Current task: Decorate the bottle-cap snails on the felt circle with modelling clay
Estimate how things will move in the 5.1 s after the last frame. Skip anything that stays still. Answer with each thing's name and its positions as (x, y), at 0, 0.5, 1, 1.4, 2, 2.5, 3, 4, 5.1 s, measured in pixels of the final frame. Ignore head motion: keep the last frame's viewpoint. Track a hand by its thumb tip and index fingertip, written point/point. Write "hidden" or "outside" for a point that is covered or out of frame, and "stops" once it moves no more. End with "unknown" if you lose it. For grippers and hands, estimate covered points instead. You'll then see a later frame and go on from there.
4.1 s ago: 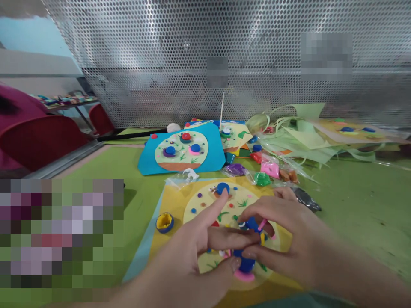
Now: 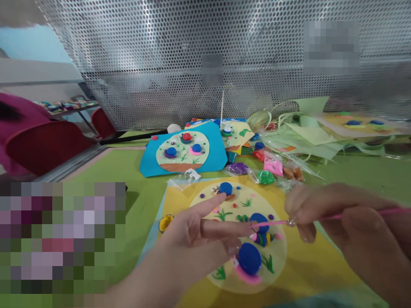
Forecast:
pink plastic clay sculpting tool: hidden (335, 227) (341, 232) (347, 210) (328, 214) (326, 215) (312, 209) (296, 210) (286, 194)
left hand: (245, 234)/(229, 192) (250, 231)/(223, 187) (244, 228)/(217, 183) (222, 199)/(209, 167) (219, 216)/(228, 182) (215, 215)/(230, 182) (212, 215)/(233, 185) (244, 243)/(228, 172) (216, 204)/(206, 167)

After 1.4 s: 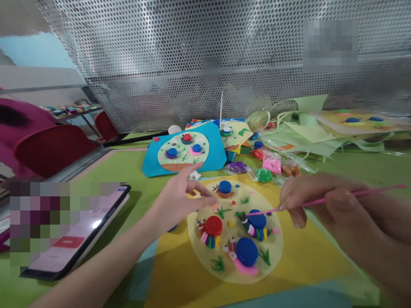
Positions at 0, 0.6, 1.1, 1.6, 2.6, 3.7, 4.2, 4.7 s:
pink plastic clay sculpting tool: (326, 200) (310, 204) (309, 205) (298, 201) (284, 202) (278, 189) (268, 203) (256, 221)
left hand: (219, 195)/(207, 166) (217, 212)/(226, 180) (214, 211)/(228, 180) (210, 211)/(230, 183) (238, 234)/(221, 168) (214, 200)/(204, 166) (222, 237)/(205, 172) (222, 249)/(203, 175)
right hand: (324, 192)/(291, 211) (317, 191)/(285, 215) (316, 192)/(288, 219) (300, 184)/(277, 213) (281, 180)/(269, 213) (273, 180)/(266, 199) unknown

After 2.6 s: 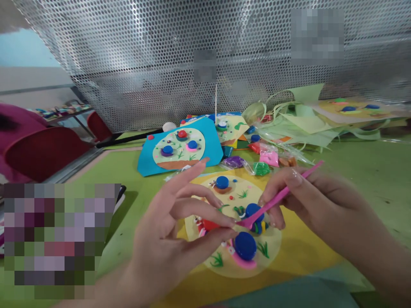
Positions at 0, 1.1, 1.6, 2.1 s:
pink plastic clay sculpting tool: (280, 196) (275, 183) (264, 197) (251, 217)
left hand: (233, 231)/(212, 164) (209, 197)/(199, 163) (218, 234)/(198, 169) (218, 247)/(197, 172)
right hand: (277, 173)/(265, 207) (268, 174)/(262, 193) unknown

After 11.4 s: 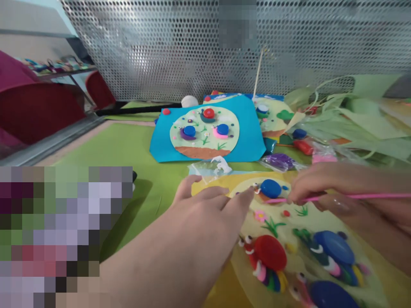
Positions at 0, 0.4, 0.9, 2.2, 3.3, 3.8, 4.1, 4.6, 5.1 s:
pink plastic clay sculpting tool: (337, 198) outside outside hidden hidden hidden hidden hidden hidden
left hand: (225, 227)/(259, 200) (255, 235)/(305, 203) (258, 235)/(299, 224) (341, 227)/(267, 156) unknown
right hand: (315, 199)/(294, 206) outside/(377, 255) outside unknown

